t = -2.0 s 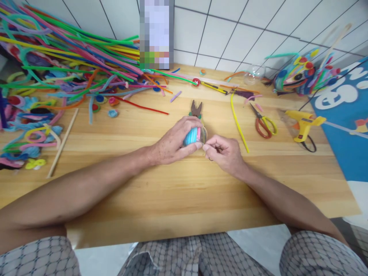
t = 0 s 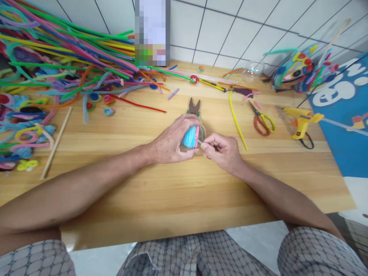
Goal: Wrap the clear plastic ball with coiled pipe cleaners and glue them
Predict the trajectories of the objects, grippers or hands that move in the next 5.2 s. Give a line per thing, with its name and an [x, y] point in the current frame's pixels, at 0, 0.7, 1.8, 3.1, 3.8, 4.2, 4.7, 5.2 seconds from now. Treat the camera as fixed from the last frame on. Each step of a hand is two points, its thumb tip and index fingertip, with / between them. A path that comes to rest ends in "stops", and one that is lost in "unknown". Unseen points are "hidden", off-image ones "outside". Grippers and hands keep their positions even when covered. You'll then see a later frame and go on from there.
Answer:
clear plastic ball wrapped with blue and pink pipe cleaners: [194, 135] [194, 135] [194, 135] [193, 132] [192, 126] [191, 123] stops
small silver scissors: [205, 145] [206, 144] [206, 144] [214, 136] hidden hidden hidden [226, 125]
left hand: [199, 151]/[204, 128] [198, 151]/[203, 128] [195, 147]/[203, 128] [197, 143]/[202, 125] [192, 123]/[194, 113] [192, 111]/[190, 110] [187, 106]/[196, 114] [186, 108]/[191, 111]
right hand: [202, 145]/[205, 151] [201, 144]/[205, 150] [200, 144]/[205, 150] [209, 135]/[211, 141] [197, 140]/[205, 120] [201, 136]/[207, 116] [205, 132]/[210, 117] [199, 139]/[203, 132]

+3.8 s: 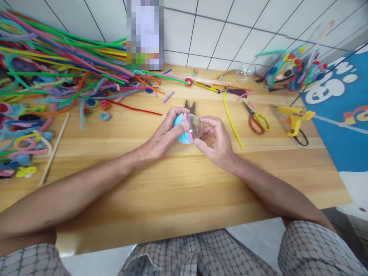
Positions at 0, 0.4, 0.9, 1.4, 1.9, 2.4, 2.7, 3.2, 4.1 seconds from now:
clear plastic ball wrapped with blue and pink pipe cleaners: [187, 128] [186, 125] [185, 125] [186, 125] [189, 130] [189, 133] [189, 135] stops
left hand: [187, 125]/[189, 115] [186, 113]/[185, 112] [181, 108]/[191, 116] [180, 111]/[186, 113] [189, 135]/[191, 117] [191, 142]/[196, 123] [191, 145]/[199, 127] [192, 145]/[199, 130] [193, 146]/[198, 132]
right hand: [192, 141]/[199, 122] [196, 137]/[202, 117] [200, 133]/[204, 119] [194, 140]/[198, 133] [189, 146]/[197, 122] [188, 148]/[197, 125] [188, 150]/[195, 124] [188, 151]/[189, 131] [197, 141]/[197, 127]

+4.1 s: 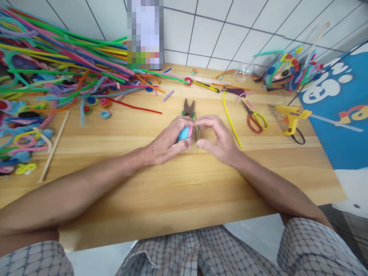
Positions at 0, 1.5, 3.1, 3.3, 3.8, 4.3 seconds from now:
right hand: [197, 138]/[196, 124] [202, 152]/[201, 156] [291, 115]/[283, 122] [295, 120]/[288, 125] [282, 114]/[284, 115] [190, 146]/[191, 124]

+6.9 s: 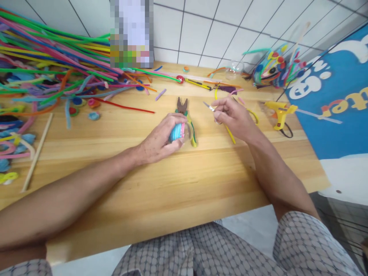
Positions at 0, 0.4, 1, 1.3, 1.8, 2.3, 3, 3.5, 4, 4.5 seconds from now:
small silver scissors: [213, 110] [193, 140] stops
right hand: [212, 113]/[211, 111] [193, 141]/[195, 145] stops

